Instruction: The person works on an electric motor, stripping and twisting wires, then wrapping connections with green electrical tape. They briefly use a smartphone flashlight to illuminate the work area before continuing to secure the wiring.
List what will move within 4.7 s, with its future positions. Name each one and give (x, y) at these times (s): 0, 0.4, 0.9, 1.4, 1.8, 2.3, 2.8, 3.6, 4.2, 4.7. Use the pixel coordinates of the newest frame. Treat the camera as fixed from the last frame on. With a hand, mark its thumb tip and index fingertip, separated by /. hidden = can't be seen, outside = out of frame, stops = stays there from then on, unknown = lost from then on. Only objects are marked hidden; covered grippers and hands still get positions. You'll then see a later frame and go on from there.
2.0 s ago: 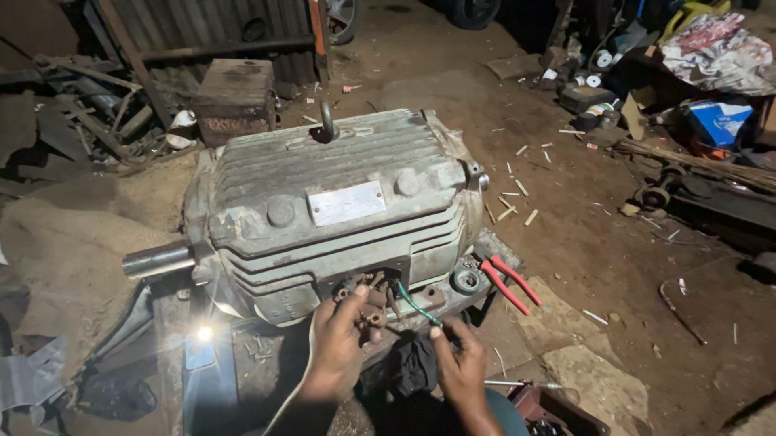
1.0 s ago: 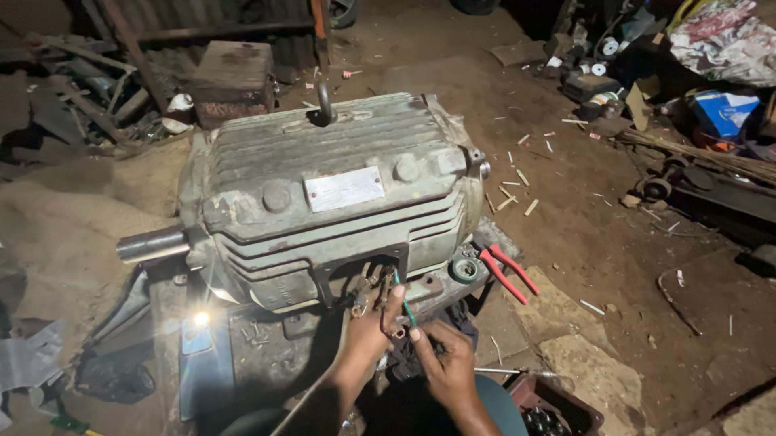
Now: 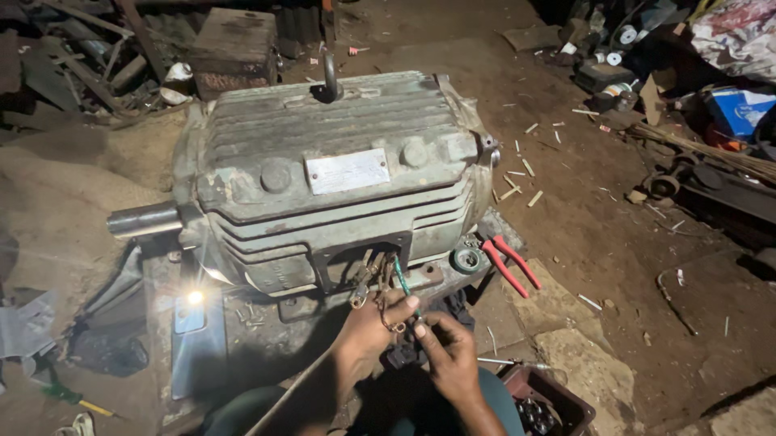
green-taped wire: (404, 285) (402, 283) (405, 294) (407, 291) (416, 290) (409, 287) (407, 293) (413, 297) stops
bundle of brown motor wires with ring terminals: (377, 282) (377, 283) (378, 285) (365, 271) (394, 266) (399, 266) (390, 268) (392, 274) (396, 275) (402, 272)
white electrical cord: (298, 381) (297, 380) (290, 386) (300, 384) (296, 367) (273, 338) (282, 375) (280, 395) (282, 376) (316, 366)
left hand: (412, 300)/(415, 308) (410, 303)/(415, 308) (398, 281)/(406, 285) (382, 261)/(370, 255) (375, 272)/(382, 260) (406, 213)/(405, 192) (377, 295)/(356, 280) (383, 316)/(387, 315) (374, 290)/(366, 270) (396, 273)/(383, 266)
right hand: (417, 330)/(414, 325) (415, 331)/(413, 327) (414, 330)/(411, 326) (420, 322)/(420, 316) (428, 316)/(429, 311) (425, 316)/(428, 313) (418, 329)/(413, 322) (398, 319)/(388, 312) (378, 304)/(374, 284) (377, 304)/(375, 293)

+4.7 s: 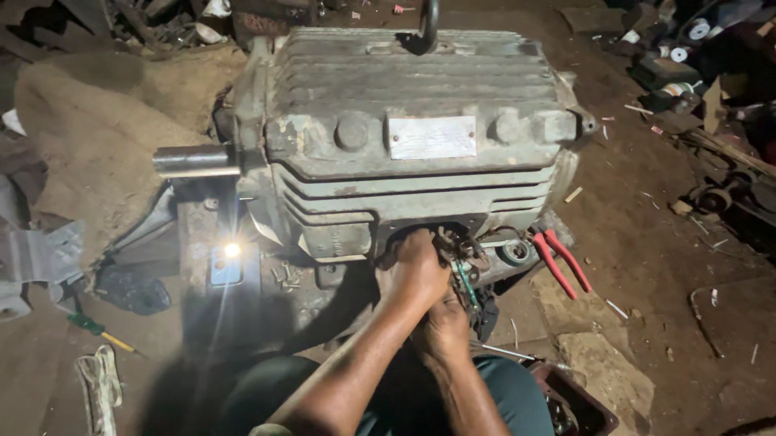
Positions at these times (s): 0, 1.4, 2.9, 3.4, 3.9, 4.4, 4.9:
green-taped wire: (466, 283) (456, 275) hidden (454, 254) (466, 261) (477, 281) (481, 287)
white electrical cord: (352, 338) (308, 346) hidden hidden hidden (320, 357) (331, 347)
left hand: (445, 254)/(432, 245) (416, 283)/(418, 290) (420, 296)/(420, 296) (415, 291)/(415, 285) (422, 291)/(427, 274) (418, 289)/(415, 277) (416, 285)/(412, 262)
right hand: (425, 285)/(422, 272) (464, 309)/(464, 300) (444, 268)/(446, 252) (452, 265)/(472, 255) (463, 268)/(475, 260) (467, 285)/(472, 277) (466, 290)/(475, 286)

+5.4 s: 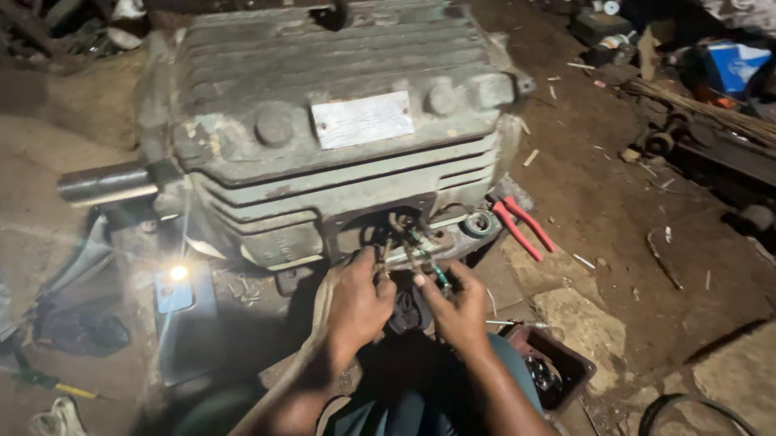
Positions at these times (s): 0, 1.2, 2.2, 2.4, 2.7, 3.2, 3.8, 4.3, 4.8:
green-taped wire: (436, 272) (443, 273) (446, 255) (444, 255) (439, 265) (440, 273) stops
white electrical cord: (315, 338) (319, 345) (306, 335) (307, 340) (309, 342) (311, 337) (304, 345) stops
left hand: (386, 277)/(378, 262) (399, 234)/(392, 245) (398, 250)/(387, 251) (404, 264)/(396, 267) (412, 276)/(410, 271) (396, 277)/(388, 270) (398, 279)/(386, 269) (397, 280)/(386, 275) (397, 265)/(398, 268)
right hand: (420, 278)/(427, 275) (410, 277)/(407, 287) (447, 263)/(436, 268) (446, 264)/(438, 273) (424, 287)/(422, 280) (396, 307)/(403, 298) outside outside (421, 295)/(427, 291)

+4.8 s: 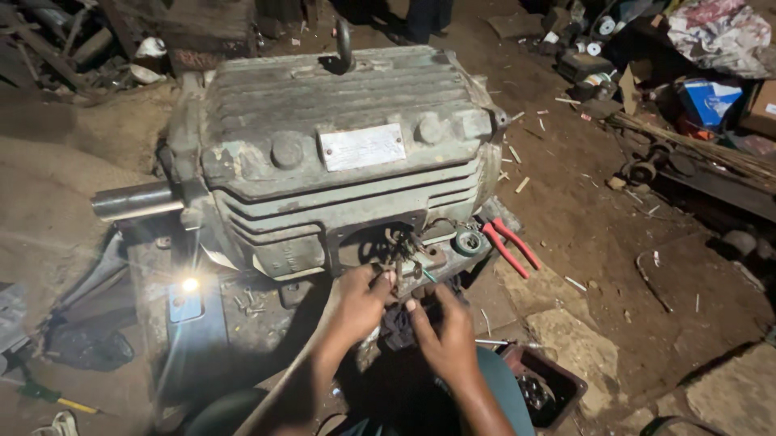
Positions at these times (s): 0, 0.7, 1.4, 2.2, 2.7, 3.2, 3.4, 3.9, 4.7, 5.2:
white electrical cord: (303, 354) (297, 365) (304, 353) (302, 355) (321, 338) (322, 338) (318, 344) (305, 357) (293, 363) (300, 365)
left hand: (393, 277)/(393, 281) (398, 257)/(393, 268) (394, 256)/(389, 264) (403, 274)/(396, 283) (401, 262)/(389, 265) (393, 249)/(387, 250) (400, 257)/(394, 259) (389, 250)/(386, 252) (395, 254)/(393, 263) (406, 279)/(397, 288)
right hand: (413, 303)/(419, 300) (394, 282)/(388, 308) (397, 286)/(389, 302) (398, 291)/(388, 305) (400, 288)/(392, 304) (397, 285)/(390, 301) (403, 286)/(391, 295) (398, 286)/(389, 282) (399, 290)/(389, 302) (408, 309)/(407, 321)

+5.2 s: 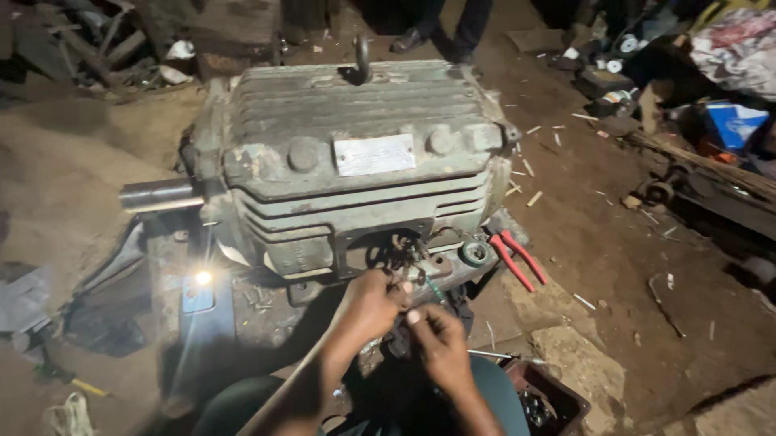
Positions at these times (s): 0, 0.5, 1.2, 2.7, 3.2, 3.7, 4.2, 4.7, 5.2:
bundle of brown motor wires with ring terminals: (405, 259) (403, 261) (401, 261) (395, 260) (396, 257) (391, 256) (392, 259) (390, 256) (396, 260)
white electrical cord: (303, 362) (288, 350) (299, 353) (333, 303) (338, 295) (338, 293) (323, 309) (318, 308) (335, 296)
left hand: (410, 285)/(401, 293) (372, 284)/(366, 284) (380, 297)/(375, 287) (393, 262)/(384, 243) (399, 257)/(389, 240) (404, 253)/(396, 248) (394, 254)/(393, 254) (390, 254)/(386, 267) (395, 261)/(392, 260)
right hand: (411, 315)/(409, 327) (399, 318)/(401, 329) (393, 319)/(396, 322) (393, 321)/(398, 322) (398, 321)/(402, 312) (400, 322)/(403, 316) (396, 323)/(401, 319) (391, 326)/(395, 313) (388, 325)/(391, 311)

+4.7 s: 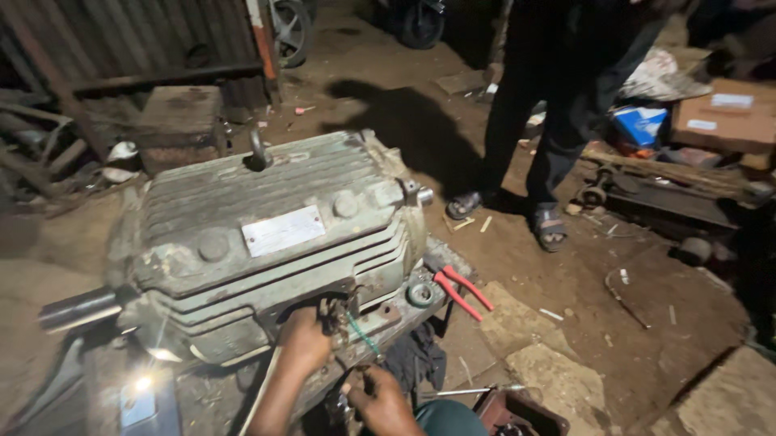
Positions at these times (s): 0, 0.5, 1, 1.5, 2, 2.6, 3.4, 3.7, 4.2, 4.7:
bundle of brown motor wires with ring terminals: (332, 317) (338, 320) (335, 322) (338, 320) (336, 320) (341, 320) (337, 305) (342, 273) (336, 321) (343, 325)
white electrical cord: (263, 389) (279, 372) (240, 386) (247, 384) (253, 386) outside (219, 430) (229, 408) (225, 410) outside
left hand: (330, 316)/(330, 330) (335, 323)/(334, 321) (312, 346)/(315, 369) (314, 351)/(322, 365) (320, 351)/(326, 368) (318, 359)/(324, 375) (323, 311)/(332, 295) (341, 276)/(337, 266) (323, 340)/(307, 312) (312, 361)/(308, 348)
right hand: (345, 389)/(348, 374) (340, 390)/(343, 374) (341, 388)/(341, 365) (338, 390)/(336, 368) (336, 391)/(331, 369) (346, 386)/(351, 379) (357, 369)/(362, 372) (371, 358)/(368, 360) (375, 350)/(362, 357) (348, 357)/(342, 355)

